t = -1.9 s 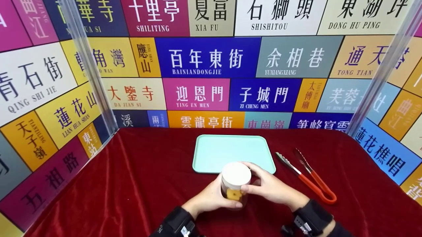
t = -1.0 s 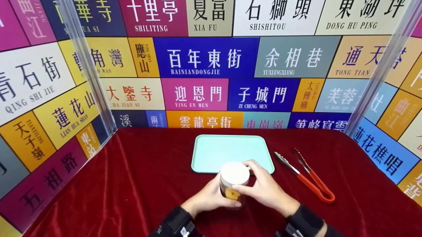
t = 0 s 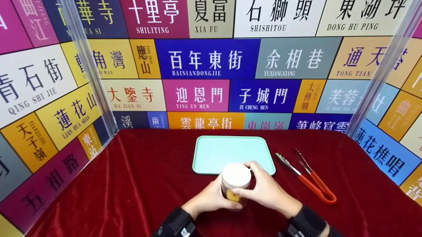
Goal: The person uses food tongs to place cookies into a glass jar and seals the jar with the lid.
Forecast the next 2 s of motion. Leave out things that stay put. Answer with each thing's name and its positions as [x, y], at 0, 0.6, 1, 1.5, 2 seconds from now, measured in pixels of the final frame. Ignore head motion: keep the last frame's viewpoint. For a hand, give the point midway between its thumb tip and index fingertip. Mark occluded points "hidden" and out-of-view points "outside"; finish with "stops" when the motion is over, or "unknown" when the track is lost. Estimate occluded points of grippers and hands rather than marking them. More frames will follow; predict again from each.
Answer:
clear jar of cookies: [232, 195] [235, 194] [234, 192] [216, 172] [179, 157]
white round jar lid: [236, 175] [236, 175] [236, 174] [215, 155] [177, 141]
left hand: [244, 184] [244, 184] [244, 183] [225, 164] [186, 149]
right hand: [240, 175] [251, 164] [261, 160] [259, 167] [259, 168]

